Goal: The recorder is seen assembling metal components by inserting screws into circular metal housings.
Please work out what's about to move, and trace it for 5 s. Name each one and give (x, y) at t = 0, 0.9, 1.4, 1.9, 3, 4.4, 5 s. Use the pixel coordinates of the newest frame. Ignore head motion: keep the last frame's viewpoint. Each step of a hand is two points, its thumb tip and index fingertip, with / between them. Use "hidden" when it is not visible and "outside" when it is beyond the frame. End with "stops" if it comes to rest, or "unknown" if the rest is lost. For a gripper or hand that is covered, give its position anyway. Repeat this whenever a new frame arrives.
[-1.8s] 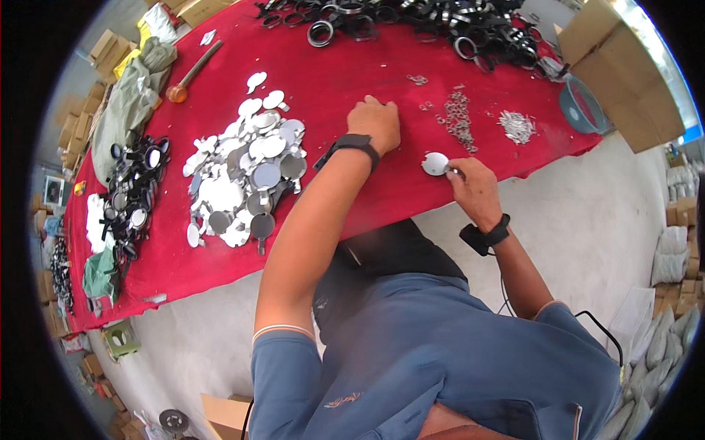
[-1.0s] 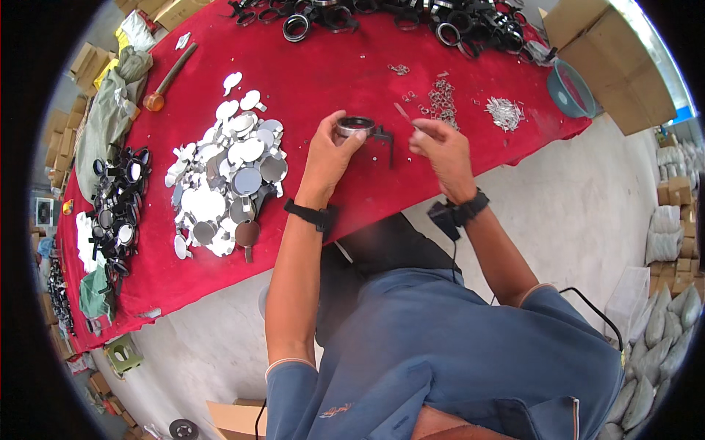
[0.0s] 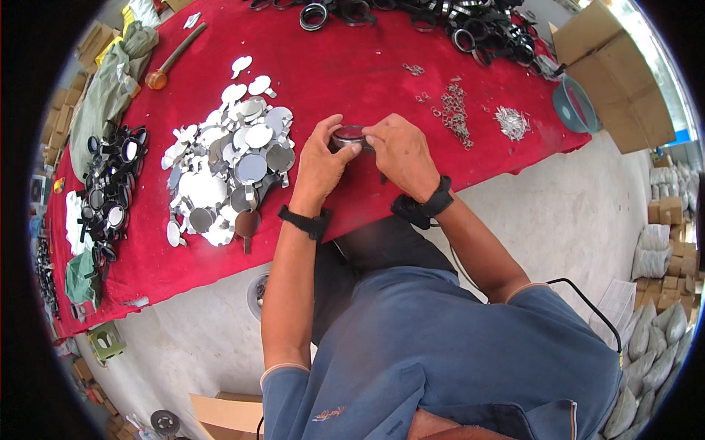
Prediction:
small metal spring: hidden hidden hidden (420, 91) (376, 138) hidden hidden
left hand: (358, 147)/(340, 118) (340, 159)/(342, 133) (351, 173)/(348, 135) (350, 171)/(345, 135) (346, 141)/(344, 126) (330, 145)/(331, 128) (336, 146)/(337, 130)
right hand: (373, 138)/(369, 132) (352, 132)/(345, 136) (419, 95)/(419, 88) (424, 94)/(421, 89) (384, 139)/(379, 132) (506, 138)/(504, 131) (507, 133)/(507, 128)

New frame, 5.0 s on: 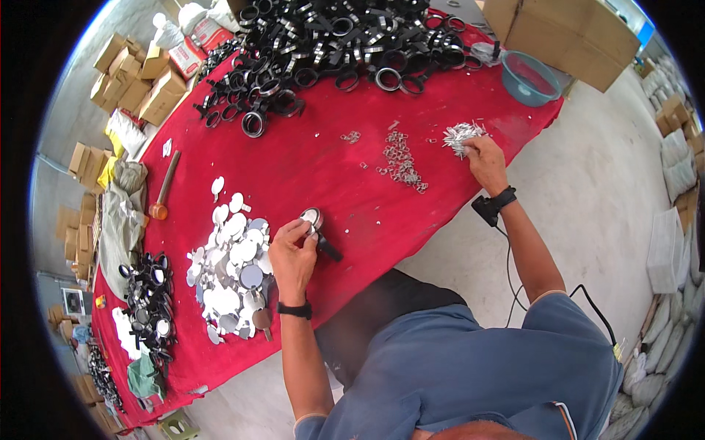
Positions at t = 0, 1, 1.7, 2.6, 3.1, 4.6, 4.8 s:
left hand: (309, 237)/(306, 222) (309, 234)/(305, 221) (320, 228)/(319, 217) (313, 233)/(308, 219) stops
right hand: (469, 148)/(467, 143) (472, 130)/(469, 124) (480, 133)/(482, 130) (335, 223)/(334, 220) (325, 221)/(323, 225) (336, 218)/(335, 214) (334, 218)/(331, 214)

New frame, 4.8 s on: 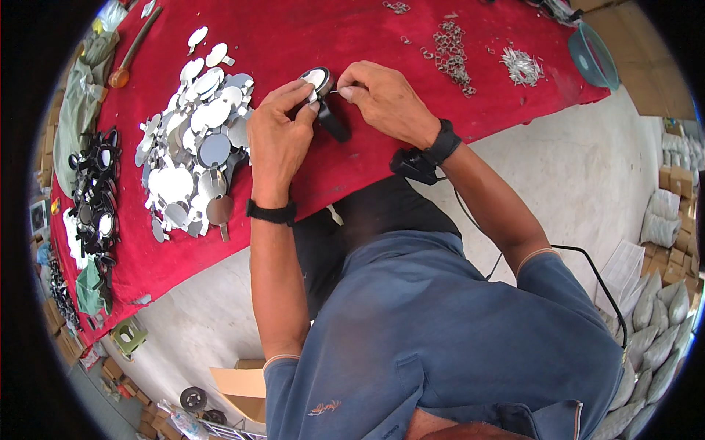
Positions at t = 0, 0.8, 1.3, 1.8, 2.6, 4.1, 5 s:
black ring housing with handle and metal rim: (318, 84) (319, 84) (320, 83) (323, 81) (322, 79) hidden (333, 73)
black handle-shaped tool: (235, 162) (235, 162) (235, 162) (235, 162) (235, 162) hidden (360, 71)
left hand: (308, 104)/(306, 84) (311, 103)/(309, 86) (315, 102)/(313, 83) (317, 101)/(314, 82) (319, 96)/(318, 78) (350, 91)/(331, 70) (366, 98)/(344, 67)
right hand: (348, 89)/(345, 85) (334, 87)/(336, 85) (338, 89)/(334, 85) (347, 113)/(329, 94) (351, 105)/(332, 91) (242, 117)/(233, 112) (364, 79)/(374, 77)

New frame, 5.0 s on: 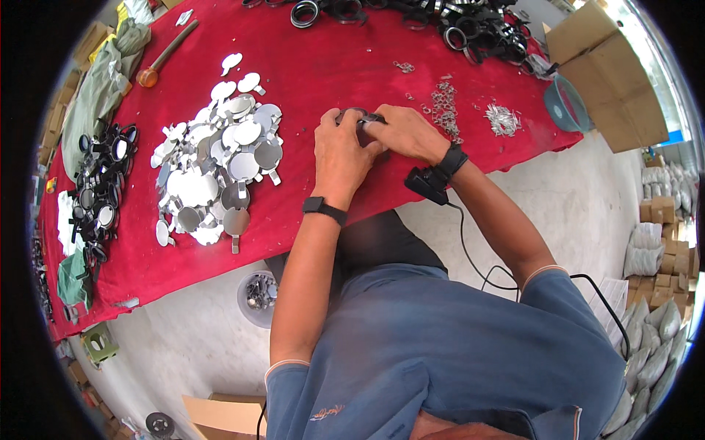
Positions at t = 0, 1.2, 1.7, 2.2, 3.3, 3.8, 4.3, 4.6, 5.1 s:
black handle-shaped tool: (372, 119) (410, 103) (410, 103) (410, 103) (410, 103) (410, 103) (390, 101) (364, 116) (361, 118)
left hand: (374, 142)/(360, 114) (342, 138)/(340, 114) (341, 135)/(339, 115) (344, 134)/(341, 114) (341, 135)/(333, 118) (339, 134)/(331, 117) (359, 147)/(339, 120) (367, 137)/(345, 110) (360, 134)/(351, 110)
right hand: (374, 126)/(381, 126) (369, 117)/(371, 116) (350, 126)/(351, 136) (360, 145)/(353, 129) (352, 126)/(351, 131) (364, 132)/(357, 121) (395, 99)/(393, 95) (370, 116)/(369, 112) (359, 129)/(374, 126)

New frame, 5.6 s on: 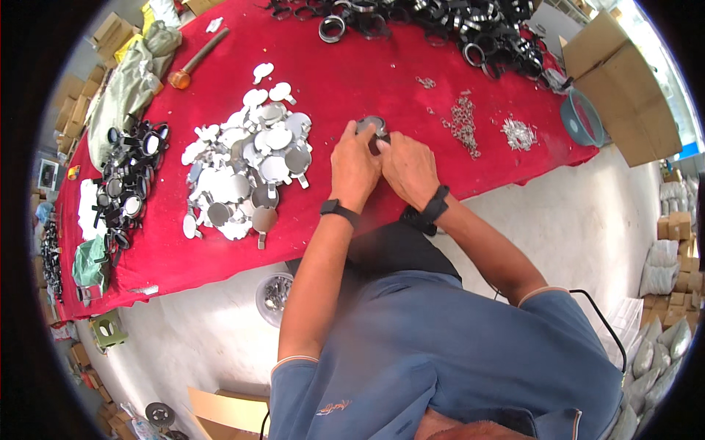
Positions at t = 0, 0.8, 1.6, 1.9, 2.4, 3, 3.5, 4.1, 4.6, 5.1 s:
black ring housing with handle and metal rim: (372, 129) (359, 131) (366, 128) (367, 128) (376, 127) (300, 141) (142, 152) hidden hidden hidden
round metal lid with tab: (372, 123) (357, 127) (364, 126) (364, 126) (373, 123) (300, 136) (143, 150) hidden hidden hidden
black handle-shaped tool: (382, 140) (401, 149) (386, 145) (380, 143) (424, 150) (391, 148) (425, 148) (517, 108) stops
black ring housing with handle and metal rim: (332, 27) (332, 27) (332, 27) (332, 27) (332, 27) (332, 27) (332, 27) (339, 25) (328, 27) (383, 130)
left hand: (379, 139)/(370, 124) (366, 171)/(348, 127) (377, 147)/(369, 122) (376, 151)/(371, 121) (392, 171)/(364, 115) (319, 190)/(291, 129) (142, 147)/(130, 149) (340, 46)/(337, 25) (334, 39)/(323, 40) (377, 152)/(366, 144)
right hand: (382, 144)/(393, 150) (391, 155)/(393, 148) (377, 144)/(387, 138) (379, 151)/(394, 150) (421, 128)/(406, 139) (378, 156)/(377, 140) (425, 146)/(419, 131) (461, 159)/(472, 139) (451, 153)/(466, 136) (409, 168)/(412, 152)

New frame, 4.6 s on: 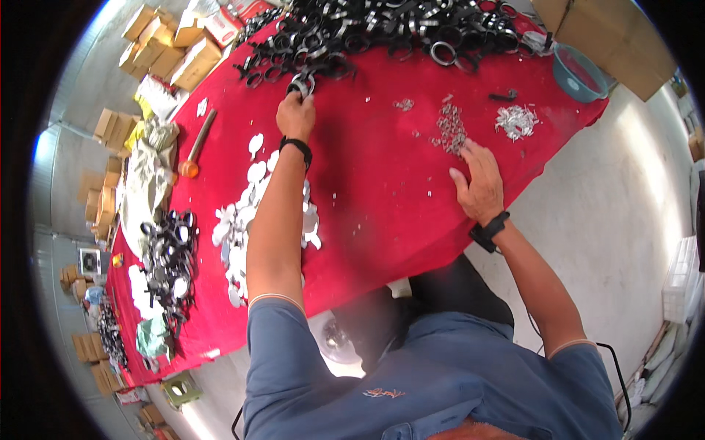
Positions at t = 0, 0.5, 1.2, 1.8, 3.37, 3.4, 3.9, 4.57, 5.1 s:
black ring housing with handle and metal rim: (301, 86) (371, 181) (382, 182) (370, 185) (376, 178) (376, 178) (374, 176) (381, 185) (381, 184)
round metal lid with tab: hidden hidden (240, 215) (219, 225) (375, 168) (376, 164) (372, 171) (381, 176) (383, 175)
left hand: (312, 94)/(304, 97) (376, 199)/(366, 192) (239, 227)/(231, 224) (217, 227)/(213, 229) (357, 164)/(358, 160) (355, 162)/(354, 155) (381, 177)/(363, 158) (385, 181)/(375, 167) (383, 181)/(374, 165)
right hand: (456, 170)/(465, 149) (408, 208)/(409, 189) (413, 217)/(417, 205) (401, 216)/(404, 200) (399, 160)/(393, 156) (399, 157)/(394, 152) (387, 177)/(386, 170) (397, 178)/(395, 174) (400, 181)/(396, 176)

